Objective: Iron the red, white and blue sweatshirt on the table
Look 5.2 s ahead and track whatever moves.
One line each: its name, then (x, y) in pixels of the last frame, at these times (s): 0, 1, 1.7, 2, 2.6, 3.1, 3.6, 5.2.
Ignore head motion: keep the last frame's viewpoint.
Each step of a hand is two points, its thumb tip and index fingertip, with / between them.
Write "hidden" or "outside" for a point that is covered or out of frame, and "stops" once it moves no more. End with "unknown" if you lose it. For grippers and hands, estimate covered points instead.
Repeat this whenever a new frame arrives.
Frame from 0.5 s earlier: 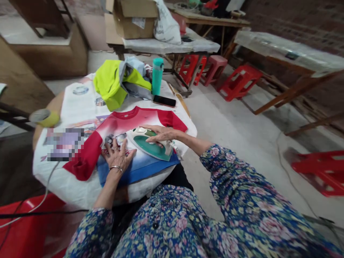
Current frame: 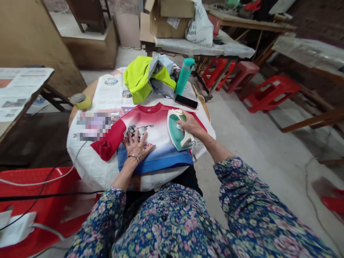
green and white iron: (179, 130) (182, 138) (187, 136) (176, 144) (182, 150) (163, 161) (182, 135) (151, 123)
left hand: (151, 146)/(146, 134) (152, 147)/(143, 132) (153, 148)/(143, 132) (156, 159)/(151, 141) (153, 163)/(147, 149) (128, 166)/(131, 161) (129, 165)/(130, 164) (131, 165)/(133, 162)
right hand: (176, 124)/(173, 112) (177, 133)/(173, 118) (184, 131)/(180, 118) (173, 142)/(168, 125) (179, 148)/(174, 129) (161, 160)/(153, 141) (179, 131)/(174, 116) (148, 117)/(142, 111)

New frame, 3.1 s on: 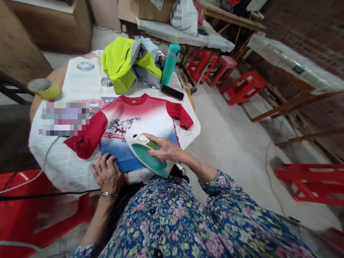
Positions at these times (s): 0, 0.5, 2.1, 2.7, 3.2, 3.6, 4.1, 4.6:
green and white iron: (150, 154) (168, 127) (136, 115) (150, 134) (143, 142) (133, 141) (97, 162) (111, 142)
red, white and blue sweatshirt: (138, 129) (138, 132) (137, 134) (136, 134) (138, 133) (139, 131) (142, 130) (139, 137)
left hand: (113, 163)/(116, 157) (114, 161)/(115, 160) (116, 162)/(118, 158) (101, 148)/(83, 149) unknown
right hand: (148, 153)/(139, 135) (165, 123)/(160, 107) (131, 109)/(125, 103) (147, 130)/(137, 115) (141, 141)/(131, 124) (132, 143)/(115, 124) (88, 166)/(65, 155) unknown

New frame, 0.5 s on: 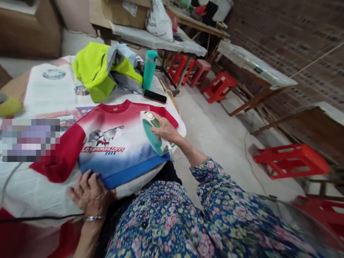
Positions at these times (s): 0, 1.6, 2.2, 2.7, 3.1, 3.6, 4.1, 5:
green and white iron: (155, 133) (119, 125) (136, 143) (130, 153) (117, 154) (76, 185) (92, 159) (112, 127)
left hand: (98, 179)/(100, 177) (101, 178)/(104, 174) (82, 166)/(58, 171) unknown
right hand: (150, 129)/(144, 114) (113, 119)/(105, 113) (132, 139)/(120, 124) (127, 152)/(114, 135) (116, 156)/(94, 139) (64, 193)/(30, 185) unknown

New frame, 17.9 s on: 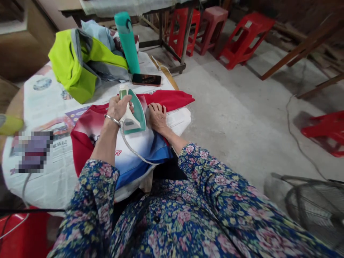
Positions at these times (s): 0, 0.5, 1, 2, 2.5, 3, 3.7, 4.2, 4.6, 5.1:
green and white iron: (132, 111) (138, 137) (146, 137) (105, 139) (109, 139) (113, 138) (112, 137) (101, 140) (100, 143) (109, 159)
red, white and blue sweatshirt: (125, 140) (122, 135) (120, 135) (129, 138) (128, 137) (132, 136) (128, 140) (128, 143) (124, 145) (126, 147)
left hand: (131, 97)/(129, 100) (143, 125)/(138, 133) (151, 125)/(146, 134) (100, 123)/(92, 129) unknown
right hand: (150, 113)/(146, 106) (151, 111)/(145, 106) (152, 109)/(145, 106) (148, 114)/(143, 108) (149, 114)/(143, 108) (141, 118)/(137, 113) (97, 139)/(94, 116) (88, 141)/(82, 118) (83, 146)/(76, 128) (93, 163)/(84, 139)

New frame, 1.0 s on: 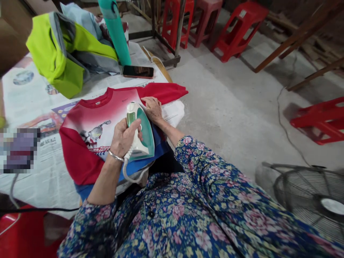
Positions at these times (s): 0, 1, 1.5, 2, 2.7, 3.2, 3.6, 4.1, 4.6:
green and white iron: (140, 132) (96, 135) (101, 135) (105, 134) (104, 133) (92, 136) (91, 139) (102, 155) (106, 164)
red, white and blue sweatshirt: (113, 131) (123, 134) (122, 133) (126, 131) (122, 136) (122, 138) (117, 141) (120, 142) (127, 138)
left hand: (143, 119)/(138, 128) (89, 118)/(82, 124) unknown
right hand: (146, 103)/(138, 100) (142, 108)/(136, 103) (143, 109)/(137, 103) (134, 113)/(130, 108) (88, 135)/(83, 111) (78, 137)/(70, 113) (73, 143)/(65, 124) (84, 159)/(73, 136) (93, 173)/(82, 149)

